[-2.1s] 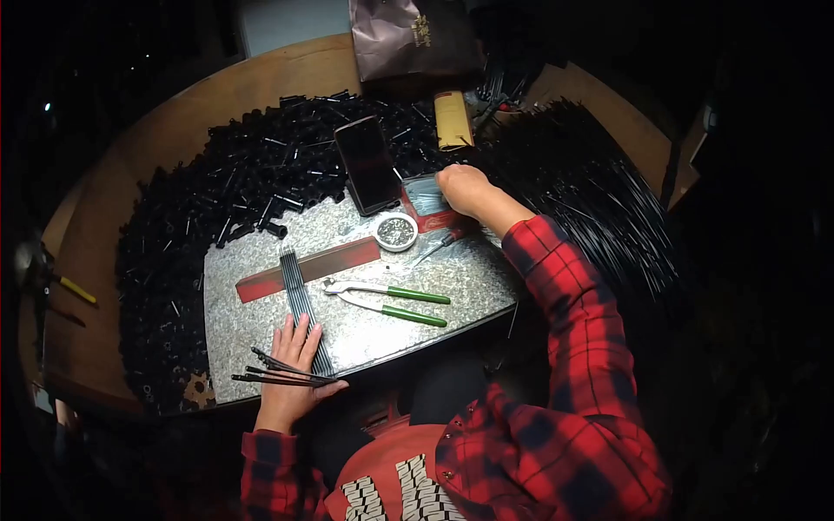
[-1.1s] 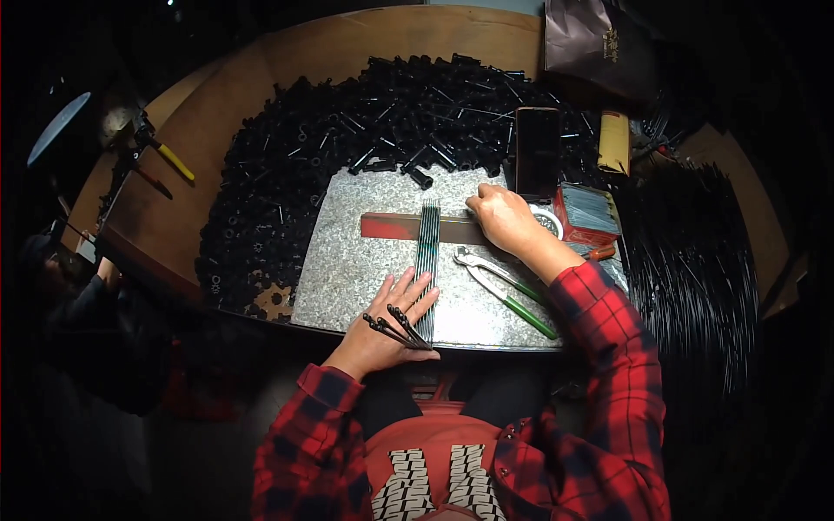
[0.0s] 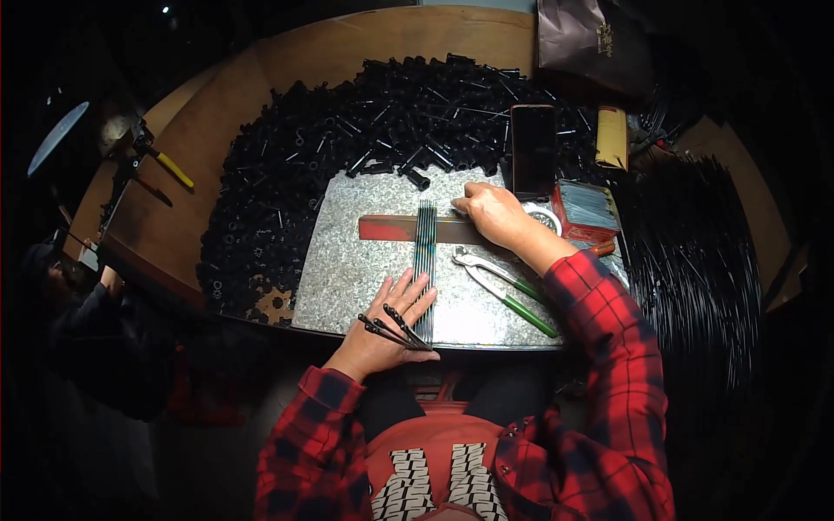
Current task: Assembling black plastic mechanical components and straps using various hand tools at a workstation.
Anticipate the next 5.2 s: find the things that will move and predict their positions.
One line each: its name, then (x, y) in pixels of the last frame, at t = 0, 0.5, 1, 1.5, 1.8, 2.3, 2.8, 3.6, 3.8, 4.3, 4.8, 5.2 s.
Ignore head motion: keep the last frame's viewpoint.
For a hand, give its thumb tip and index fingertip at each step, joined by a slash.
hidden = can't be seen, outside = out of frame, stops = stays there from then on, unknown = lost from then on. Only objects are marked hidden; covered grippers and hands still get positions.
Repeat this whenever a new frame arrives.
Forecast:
bundle of black umbrella ribs: (425, 280) (424, 279) (424, 280) (423, 280) (424, 280) (422, 281) (421, 281) (415, 324) (401, 328) (398, 333) (404, 330) (412, 331)
thin silver tie wire: (447, 208) (444, 206) (442, 206) (436, 205) (435, 205) (430, 205) hidden hidden hidden hidden hidden hidden
thin silver tie wire: hidden hidden hidden hidden hidden hidden hidden hidden hidden (454, 311) (477, 319) (471, 328)
right hand: (468, 210)/(467, 209) (464, 208)/(464, 206) (459, 206)/(459, 203) (453, 206)/(445, 197) (454, 205)/(451, 201) (452, 207)/(448, 202) (537, 188)/(523, 174) (582, 197)/(588, 196) (544, 277)/(537, 269) (519, 326)/(477, 311) (525, 314)/(504, 301) (521, 332)/(488, 323)

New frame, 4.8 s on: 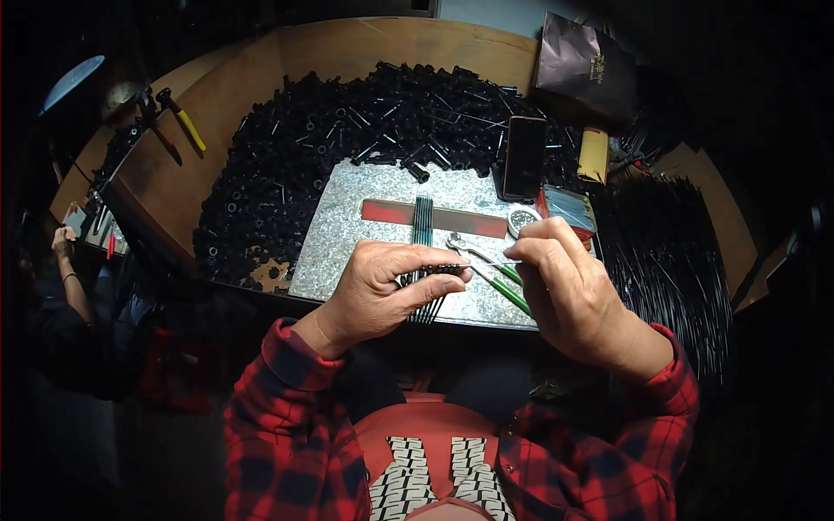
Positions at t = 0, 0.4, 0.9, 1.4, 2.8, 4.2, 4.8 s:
bundle of black umbrella ribs: (422, 276) (428, 280) (430, 285) (445, 284) (536, 228) (441, 336) (435, 331)
thin silver tie wire: (489, 264) (484, 272) (414, 271) hidden hidden hidden hidden
left hand: (455, 283)/(464, 264) (468, 297)/(479, 272) (458, 323)/(465, 275) (426, 339)/(432, 283) (443, 338)/(453, 335) (401, 278)/(385, 249) (405, 273)/(403, 256)
right hand: (527, 265)/(514, 246) (523, 280)/(501, 262) (460, 285)/(439, 241) (485, 235)/(474, 191) (506, 225)/(489, 246) (433, 307)/(433, 317) (426, 308)/(425, 316)

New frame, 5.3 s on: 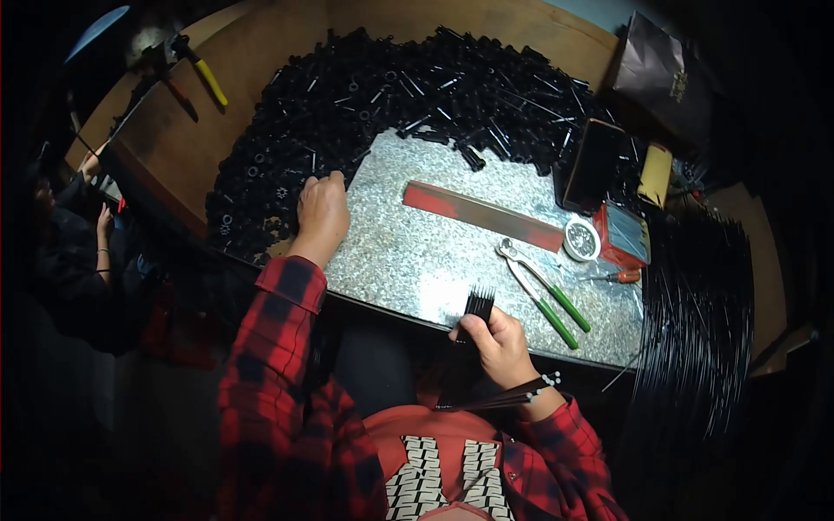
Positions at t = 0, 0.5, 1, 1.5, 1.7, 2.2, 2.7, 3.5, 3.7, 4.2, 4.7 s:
bundle of black umbrella ribs: (465, 349) (467, 353) (465, 354) (463, 360) (460, 352) (457, 353) (454, 352) (455, 354) (454, 357) (445, 356) (445, 354)
narrow black plastic top notch: hidden hidden (413, 259) (444, 275) (438, 275) (449, 280) (451, 286) (446, 286) (447, 290) (435, 282) (434, 281)
thin silver tie wire: hidden hidden hidden hidden hidden (463, 298) (459, 297) (458, 297) (466, 294) (446, 293) (452, 295)
left hand: (340, 195)/(338, 185) (331, 202)/(338, 187) (405, 257)/(418, 231) (435, 273)/(451, 251) (431, 274)/(444, 252) (441, 279)/(457, 256) (435, 294)/(453, 274) (443, 302)/(454, 283) (441, 310)/(455, 290) (430, 300)/(444, 291) (421, 294)/(445, 287)
right hand: (466, 316)/(460, 328) (472, 317)/(462, 330) (465, 318)/(457, 332) (468, 316)/(458, 328) (457, 321)/(450, 332) (455, 320)/(446, 329) (449, 322)/(444, 326) (446, 328)/(443, 323) (447, 328)/(445, 330) (435, 325)/(442, 331) (441, 323)/(452, 336)

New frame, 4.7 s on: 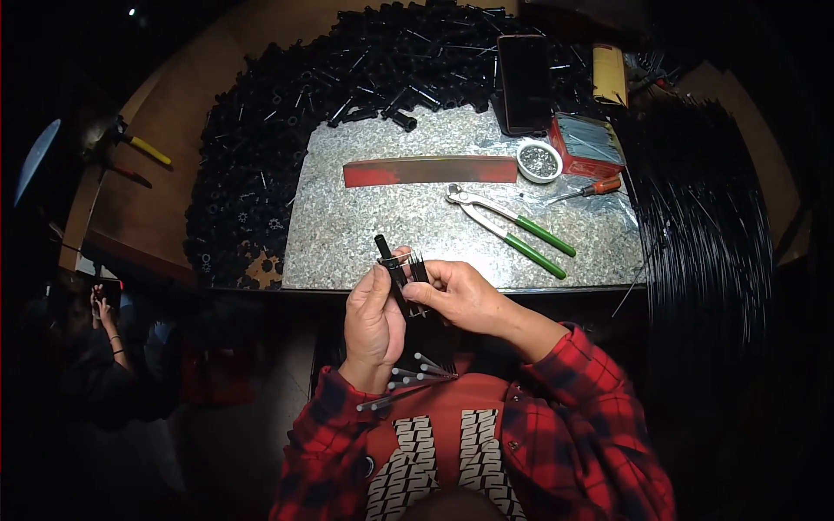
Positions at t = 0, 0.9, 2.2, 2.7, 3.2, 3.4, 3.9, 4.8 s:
narrow black plastic top notch: (384, 251) (386, 256) (405, 248) (417, 246) hidden hidden hidden hidden
wide black plastic runner sleeve: (403, 120) (403, 120) (415, 129) (401, 210) (402, 222) (401, 226) (399, 227) (396, 235)
left hand: (374, 268)/(398, 254) (376, 270)/(407, 255) (393, 264)/(424, 245) (404, 262)/(438, 252) (408, 270)/(443, 265) (408, 272)/(440, 267) (403, 268)/(437, 258) (391, 271)/(425, 264)
right hand: (406, 289)/(424, 300) (405, 289)/(407, 297) (428, 135)/(411, 109) (414, 218)/(398, 169) (400, 241)/(399, 188) (397, 243)/(401, 190) (394, 234)/(405, 196) (406, 282)/(413, 260)

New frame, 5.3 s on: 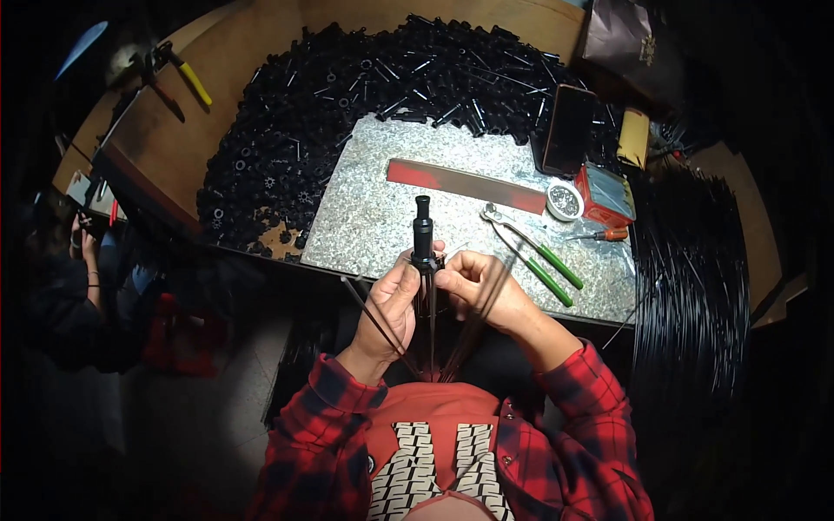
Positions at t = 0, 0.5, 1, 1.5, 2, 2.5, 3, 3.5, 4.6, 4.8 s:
bundle of black umbrella ribs: (429, 326) (411, 316) (411, 314) (408, 318) (411, 316) (406, 301) (349, 266) (336, 266) stops
wide black plastic runner sleeve: (422, 231) (401, 230) (402, 228) (404, 226) (399, 230) (397, 211) (362, 215) (354, 238) (332, 240) (332, 239)
thin silver tie wire: hidden hidden hidden hidden hidden (430, 240) (390, 258) (391, 263) hidden hidden
left hand: (413, 264)/(439, 249) (400, 268)/(423, 247) (399, 265)/(425, 244) (400, 261)/(423, 244) (399, 265)/(432, 248) (385, 250)/(411, 233) (379, 257)/(370, 242) (368, 271)/(362, 246) (365, 261)/(344, 221) (367, 264)/(347, 226)
right hand: (435, 275)/(447, 282) (424, 272)/(421, 294) (424, 270)/(422, 295) (422, 280)/(421, 298) (422, 280)/(428, 300) (418, 268)/(431, 283) (385, 276)/(403, 279) (379, 290)/(400, 290) (372, 281)/(383, 279) (374, 281)/(380, 278)

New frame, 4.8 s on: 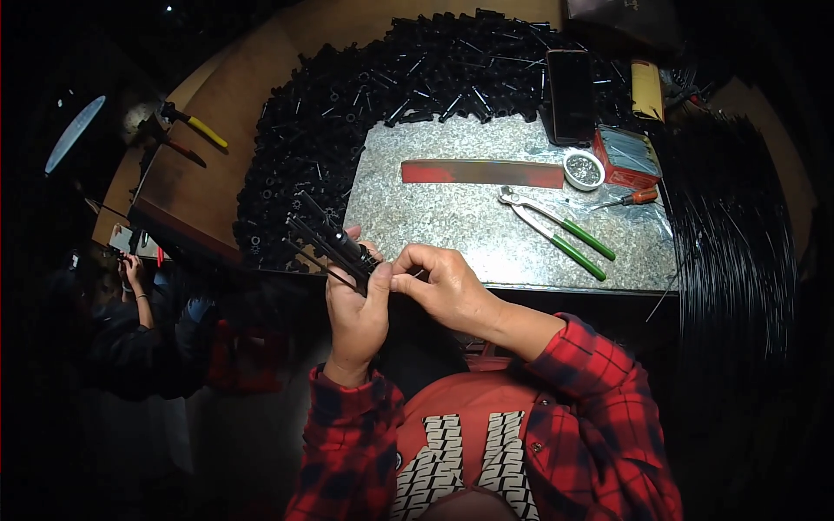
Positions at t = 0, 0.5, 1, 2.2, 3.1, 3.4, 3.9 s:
bundle of black umbrella ribs: (352, 274) (351, 274) (348, 276) (342, 268) (373, 284) (375, 283) (387, 284)
green-handled pincers: (556, 231) (556, 231) (556, 231) (556, 231) (523, 245) (494, 265) (482, 272)
wide black plastic runner sleeve: (349, 247) (345, 251) (342, 258) (334, 257) (376, 281) (376, 280) (386, 278)
thin silver tie wire: hidden (393, 272) (386, 270) hidden hidden (414, 271) hidden
left hand: (385, 265)/(362, 234) (382, 264)/(362, 242) (380, 267)/(364, 254) (380, 261)/(372, 239) (423, 278)/(413, 280) (434, 294)/(404, 279) (447, 317)/(418, 269)
right hand: (394, 280)/(401, 276) (390, 282)/(399, 274) (389, 286)/(402, 275) (471, 272)/(472, 242) (540, 295)/(554, 284) (541, 274)/(548, 257) (538, 272)/(534, 254)

